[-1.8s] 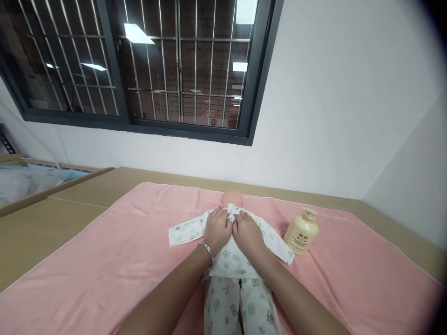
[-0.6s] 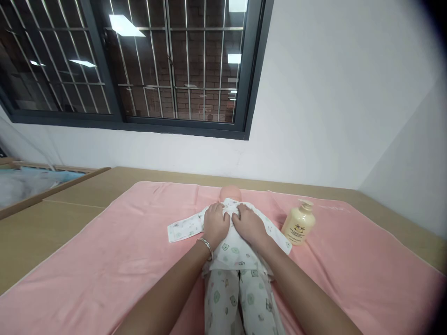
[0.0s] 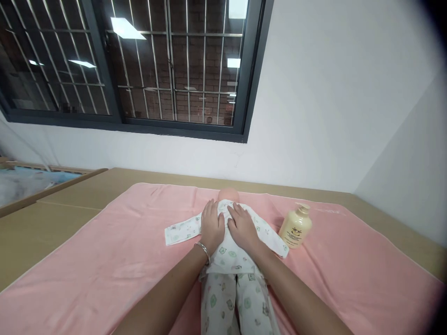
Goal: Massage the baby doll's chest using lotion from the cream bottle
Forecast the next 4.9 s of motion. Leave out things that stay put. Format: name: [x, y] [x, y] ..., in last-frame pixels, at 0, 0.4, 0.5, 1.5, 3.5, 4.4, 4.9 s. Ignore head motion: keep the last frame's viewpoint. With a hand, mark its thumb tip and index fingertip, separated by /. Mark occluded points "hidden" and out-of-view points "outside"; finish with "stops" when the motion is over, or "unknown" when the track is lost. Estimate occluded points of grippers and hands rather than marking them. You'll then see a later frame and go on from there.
left hand: [221, 213]/[220, 201] [220, 211]/[217, 200] [220, 211]/[219, 201] [278, 191]/[288, 197] [253, 225]/[277, 216] [222, 213]/[227, 206] [220, 212]/[224, 207]
right hand: [232, 216]/[229, 204] [231, 214]/[230, 202] [231, 214]/[230, 202] [298, 212]/[289, 210] [247, 281]/[238, 223] [232, 213]/[234, 205] [229, 227]/[219, 216]

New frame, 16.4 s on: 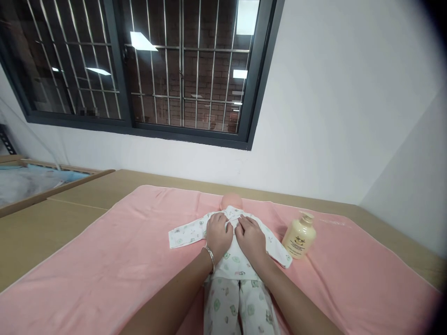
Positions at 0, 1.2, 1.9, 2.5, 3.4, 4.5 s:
left hand: [227, 223]/[230, 223] [228, 223]/[231, 220] [230, 221]/[226, 211] [225, 219]/[226, 211] [241, 220]/[239, 215] [268, 209]/[282, 215]
right hand: [241, 225]/[236, 219] [240, 225]/[234, 219] [238, 223]/[236, 212] [238, 225]/[233, 213] [253, 216]/[247, 198] unknown

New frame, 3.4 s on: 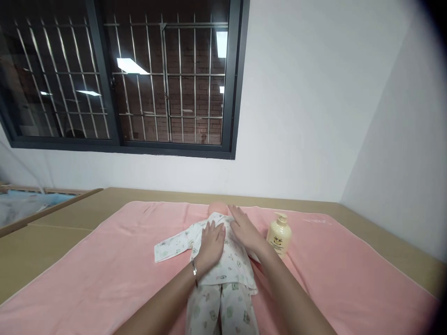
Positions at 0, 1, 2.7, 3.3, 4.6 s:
left hand: [223, 227]/[223, 223] [247, 214]/[261, 219] unknown

